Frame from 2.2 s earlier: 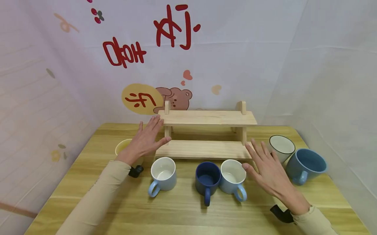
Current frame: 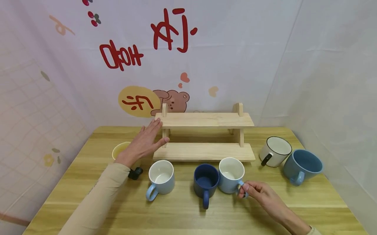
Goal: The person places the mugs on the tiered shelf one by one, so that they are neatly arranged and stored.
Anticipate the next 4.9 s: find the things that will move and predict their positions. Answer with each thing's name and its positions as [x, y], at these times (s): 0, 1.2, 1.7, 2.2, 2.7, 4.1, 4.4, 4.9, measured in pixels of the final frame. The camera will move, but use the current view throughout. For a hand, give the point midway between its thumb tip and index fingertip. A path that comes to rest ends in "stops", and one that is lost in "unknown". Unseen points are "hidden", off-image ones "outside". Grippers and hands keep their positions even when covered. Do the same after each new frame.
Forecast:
light blue mug with white interior: [231, 175] [241, 116] [236, 108] [232, 108] stops
right hand: [244, 191] [246, 128] [238, 116] [234, 115] [234, 116] [239, 172] [231, 185] [221, 198]

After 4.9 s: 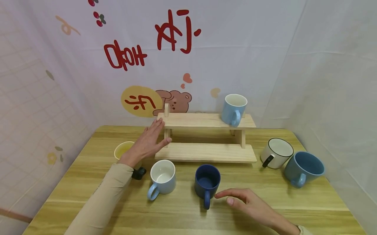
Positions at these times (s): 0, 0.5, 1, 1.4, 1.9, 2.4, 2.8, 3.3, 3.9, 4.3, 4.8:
navy blue mug: [207, 181] [207, 181] [208, 182] [210, 182] [212, 174] [215, 162] [216, 154] [216, 139] [215, 121] [214, 113] [211, 108]
right hand: [222, 198] [213, 205] [208, 207] [216, 204] [220, 195] [223, 183] [223, 175] [222, 159] [219, 139] [215, 127] [210, 119]

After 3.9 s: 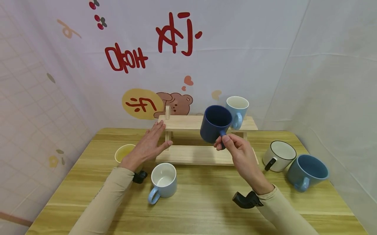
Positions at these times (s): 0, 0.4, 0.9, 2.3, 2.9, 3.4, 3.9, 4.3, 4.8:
navy blue mug: [216, 124] [215, 115] [212, 111] stops
right hand: [220, 142] [217, 130] [212, 121] [216, 122] [223, 155] [230, 168] unknown

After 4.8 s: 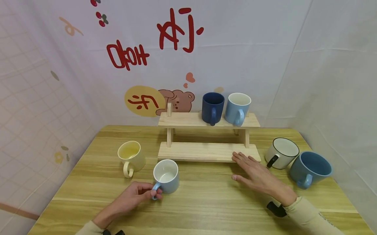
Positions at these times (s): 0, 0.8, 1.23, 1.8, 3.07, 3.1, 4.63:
light blue mug with white interior: [167, 176] [172, 163] [177, 144] [183, 123] [189, 107] stops
left hand: [157, 195] [162, 183] [170, 164] [180, 137] [190, 115] [190, 115] [163, 140]

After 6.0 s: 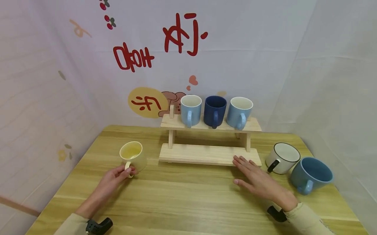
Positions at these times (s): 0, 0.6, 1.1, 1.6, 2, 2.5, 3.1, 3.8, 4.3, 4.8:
pale yellow mug: [133, 157] [134, 156] [136, 152] [148, 148] [160, 146] [173, 144] [181, 143] stops
left hand: [131, 170] [128, 170] [128, 168] [141, 165] [155, 164] [170, 160] [180, 157] [182, 156] [174, 154] [164, 153]

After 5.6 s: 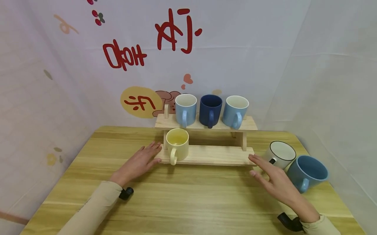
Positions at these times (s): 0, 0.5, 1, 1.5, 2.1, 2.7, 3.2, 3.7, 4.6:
white mug with black rim and handle: [279, 156] [279, 156] [279, 156] [279, 156] [279, 156] [280, 148] [259, 147] [244, 148] [218, 150]
right hand: [250, 166] [274, 169] [276, 169] [274, 165] [269, 163] [274, 160] [258, 165] [243, 167] [218, 169]

